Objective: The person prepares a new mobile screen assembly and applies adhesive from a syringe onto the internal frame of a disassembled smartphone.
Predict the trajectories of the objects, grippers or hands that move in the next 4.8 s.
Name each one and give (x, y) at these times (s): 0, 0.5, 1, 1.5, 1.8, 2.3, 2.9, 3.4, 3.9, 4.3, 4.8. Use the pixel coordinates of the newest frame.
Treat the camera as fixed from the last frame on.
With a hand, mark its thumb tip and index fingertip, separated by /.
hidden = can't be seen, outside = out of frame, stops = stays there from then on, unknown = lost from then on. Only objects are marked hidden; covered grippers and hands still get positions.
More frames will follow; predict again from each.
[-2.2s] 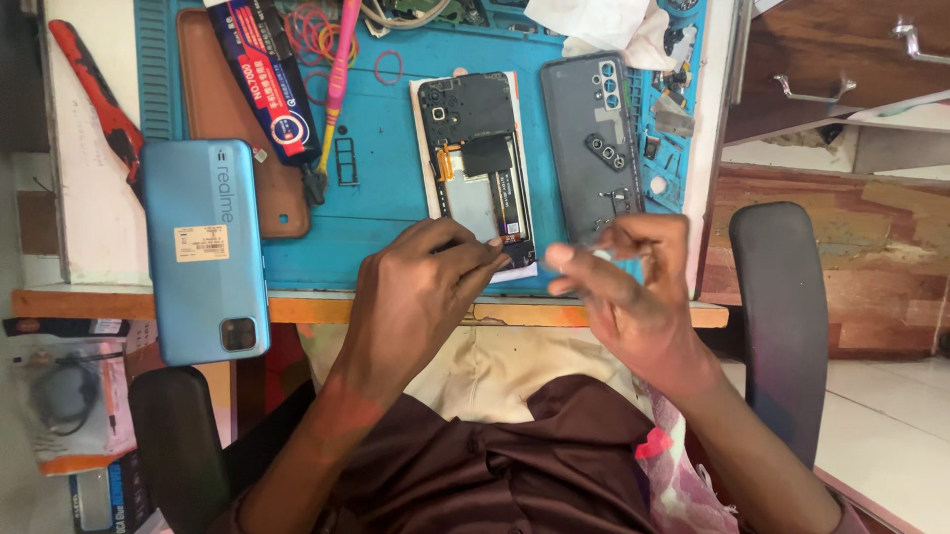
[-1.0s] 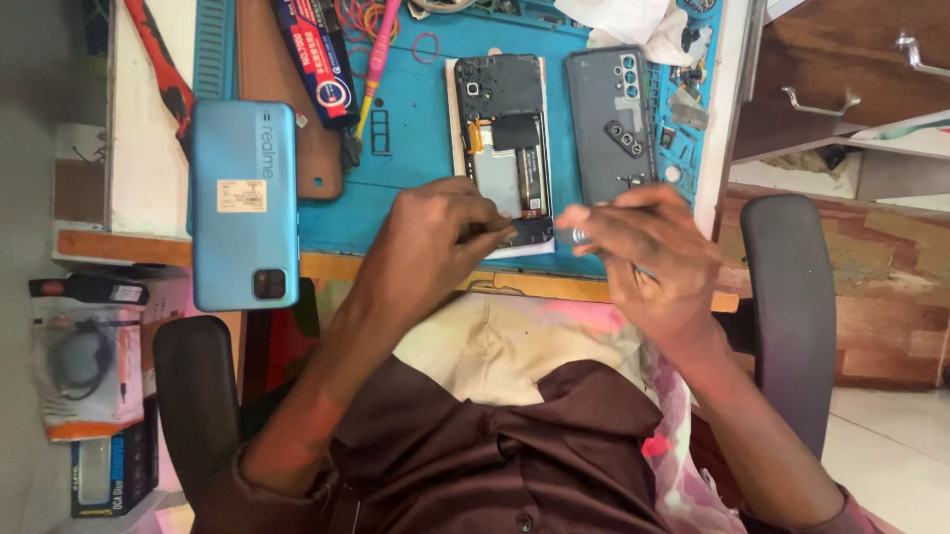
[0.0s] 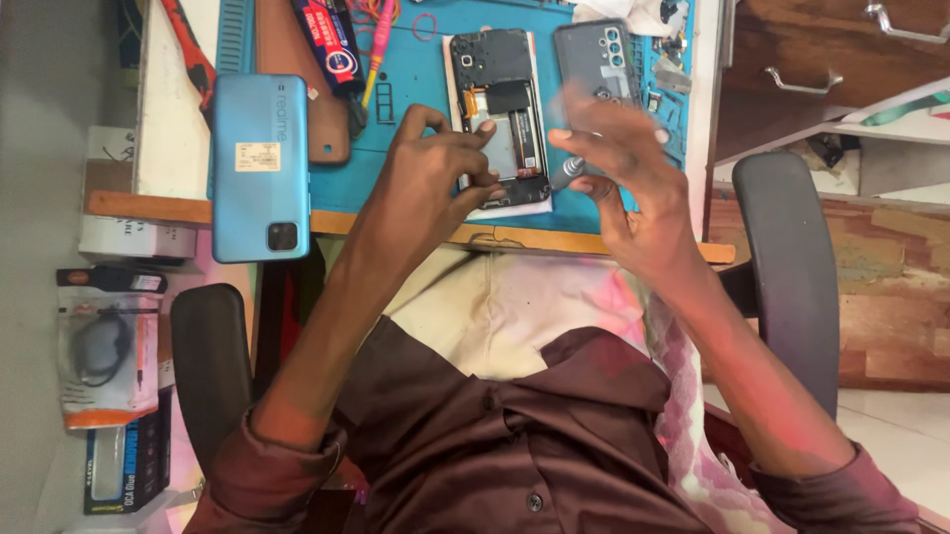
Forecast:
silver precision screwdriver: (567, 171) (563, 173) (561, 169) (585, 147) (581, 150) (587, 149) (590, 148) (588, 147) (568, 147) stops
left hand: (496, 195)/(492, 174) (493, 194)/(486, 173) (493, 194)/(484, 173) (503, 191)/(505, 179) (503, 196)/(515, 183) (508, 193)/(516, 183) (509, 195)/(516, 186) (500, 189)/(499, 178) (483, 180)/(474, 156) (494, 186)/(482, 163) (496, 187)/(481, 179)
right hand: (583, 176)/(558, 138) (596, 174)/(558, 138) (564, 177)/(562, 120) (563, 168)/(642, 87) (562, 170)/(636, 89) (566, 166)/(646, 87) (569, 166)/(646, 87) (568, 167)/(642, 83) (555, 163)/(615, 73) (546, 169)/(606, 77) (546, 170)/(607, 80)

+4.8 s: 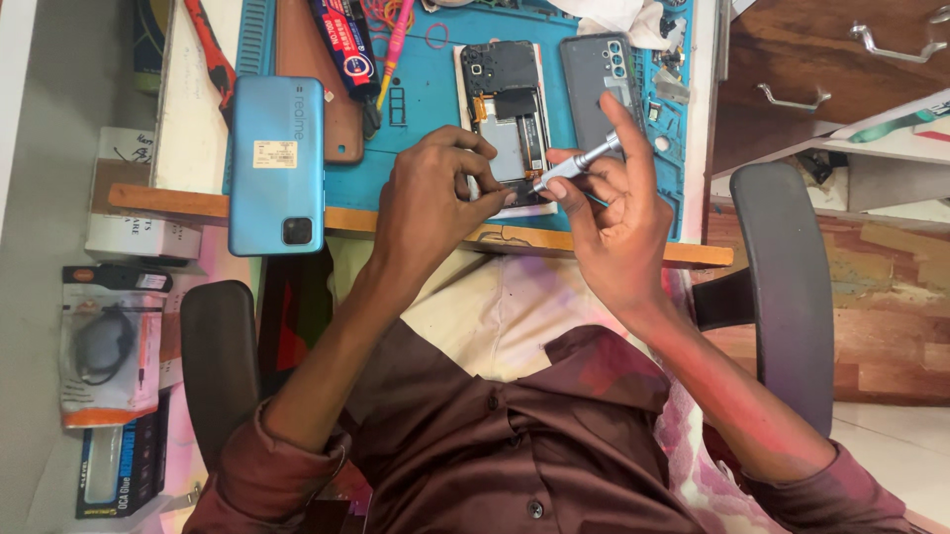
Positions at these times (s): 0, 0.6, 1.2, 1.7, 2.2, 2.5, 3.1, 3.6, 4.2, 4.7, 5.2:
silver precision screwdriver: (573, 165) (568, 170) (557, 177) (531, 189) (528, 182) (522, 189) (536, 188) (534, 194) (537, 189) (569, 154) (561, 153)
left hand: (505, 199)/(492, 192) (498, 179)/(479, 176) (495, 192)/(476, 183) (492, 192)/(476, 177) (491, 194)/(476, 173) (493, 193)/(480, 170) (493, 182)/(492, 160) (490, 192)/(491, 170) (485, 187)/(494, 171) (498, 199)/(498, 181) (499, 199)/(499, 183)
right hand: (555, 182)/(612, 100) (550, 187)/(608, 105) (547, 192)/(578, 116) (531, 206)/(524, 149) (536, 197)/(522, 149) (548, 192)/(510, 163) (548, 191)/(528, 147) (555, 198)/(530, 153) (556, 193)/(528, 148) (560, 166)/(603, 81) (552, 169)/(610, 83)

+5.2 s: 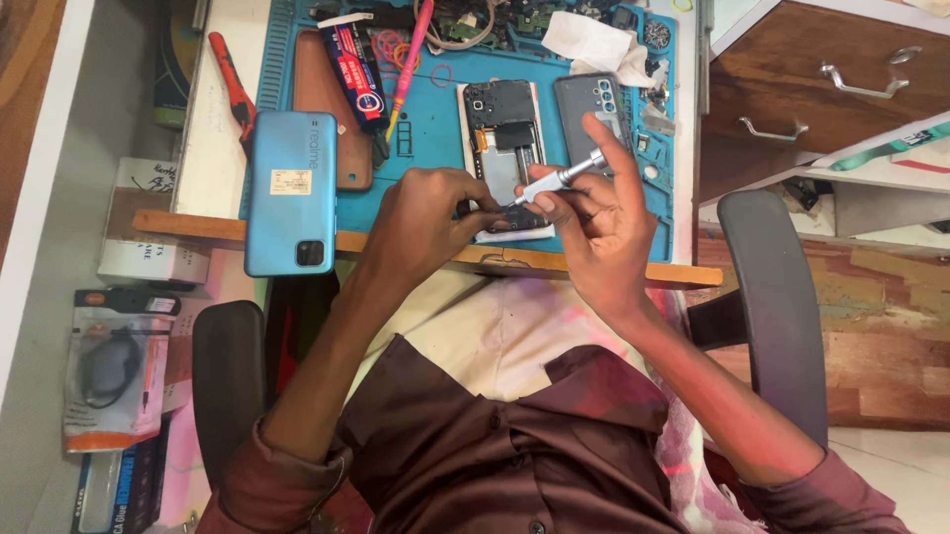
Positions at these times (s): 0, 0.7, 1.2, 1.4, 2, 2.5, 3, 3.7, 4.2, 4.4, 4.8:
silver precision screwdriver: (552, 181) (550, 182) (541, 183) (536, 185) (534, 187) (522, 200) (504, 207) (508, 202) (490, 233) (511, 207) (508, 219)
left hand: (497, 223)/(497, 209) (497, 223)/(494, 206) (469, 194)/(475, 184) (478, 205)/(478, 190) (478, 207)/(478, 191) (473, 209)/(475, 199) (469, 208)/(474, 192) (471, 208)/(478, 192) (475, 210)/(477, 193) (479, 213)/(482, 187) (478, 211)/(474, 200)
right hand: (545, 195)/(594, 120) (540, 197)/(591, 120) (528, 201)/(571, 124) (519, 201)/(559, 124) (519, 205)/(554, 128) (521, 212)/(527, 153) (510, 224)/(489, 171) (519, 213)/(504, 179) (524, 229)/(473, 206) (522, 218)/(496, 171) (527, 219)/(494, 192)

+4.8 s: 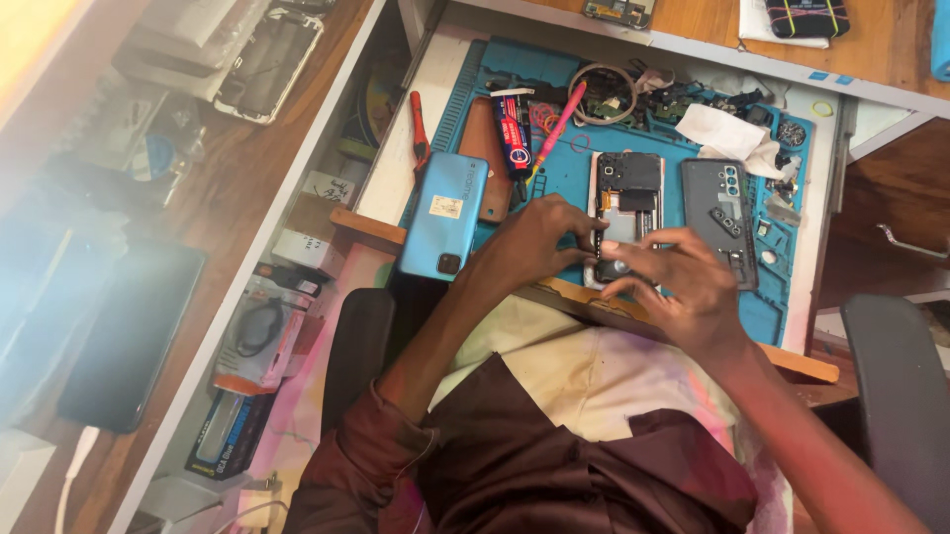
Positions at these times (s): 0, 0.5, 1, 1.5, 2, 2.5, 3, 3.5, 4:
silver precision screwdriver: (617, 267) (619, 259) (681, 225) (676, 235) (673, 242) (666, 244) (661, 239) (662, 240) (650, 240)
left hand: (585, 259)/(585, 249) (586, 261)/(590, 246) (607, 267)/(607, 252) (616, 271)/(611, 257) (615, 273)/(611, 258) (608, 272)/(611, 259) (577, 251)/(585, 215) (605, 265)/(607, 241) (601, 265)/(603, 239)
right hand: (633, 271)/(611, 241) (635, 267)/(614, 232) (671, 233)/(731, 174) (666, 243)/(726, 185) (663, 253)/(717, 196) (658, 255)/(705, 199) (657, 247)/(693, 193) (671, 251)/(691, 192) (646, 253)/(659, 199)

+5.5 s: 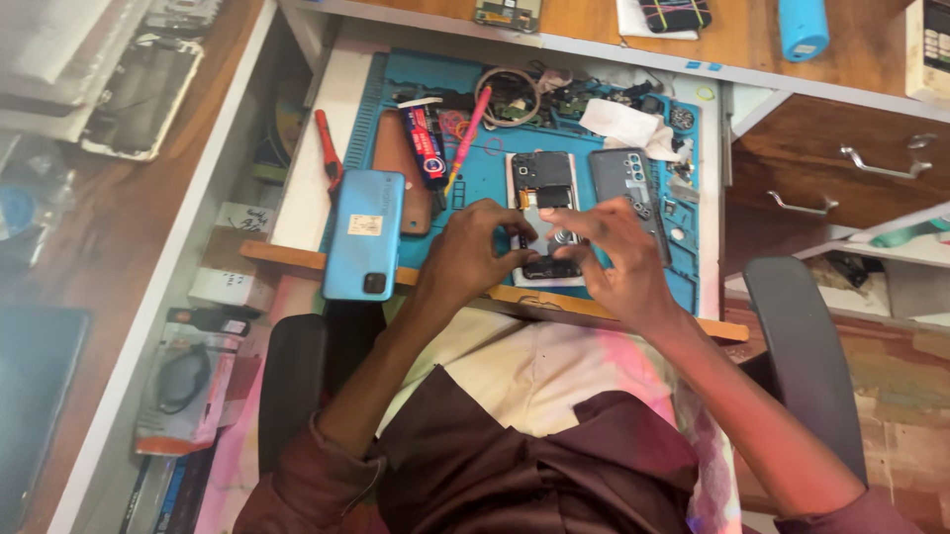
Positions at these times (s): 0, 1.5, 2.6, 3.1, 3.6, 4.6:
silver precision screwdriver: (561, 237) (726, 175) (669, 203) (673, 208) (699, 194) (651, 187)
small black camera lens cover: (636, 204) (636, 204) (638, 201) (634, 203) (657, 180) (606, 189)
left hand: (534, 261)/(528, 234) (540, 282)/(537, 268) stops
right hand: (563, 253)/(546, 213) (711, 176)/(749, 137) (628, 216)/(649, 204) (636, 207)/(646, 201) (657, 183)/(663, 183) (626, 189)/(627, 177)

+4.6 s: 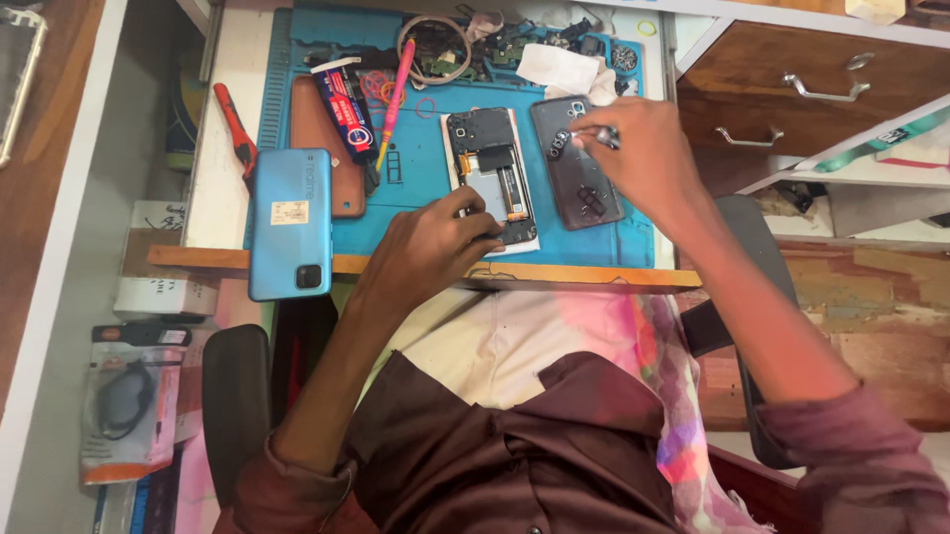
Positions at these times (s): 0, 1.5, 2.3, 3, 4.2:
silver precision screwdriver: (601, 136) (618, 154) (601, 160) (609, 134) (551, 168)
left hand: (496, 247)/(492, 233) (497, 247)/(491, 231) (495, 248)/(489, 232) (511, 237)/(501, 202) (511, 225)/(505, 200)
right hand: (575, 142)/(574, 128) (602, 181)/(582, 140) (583, 165)/(586, 132) (611, 117)/(617, 88) (557, 155)/(559, 104)

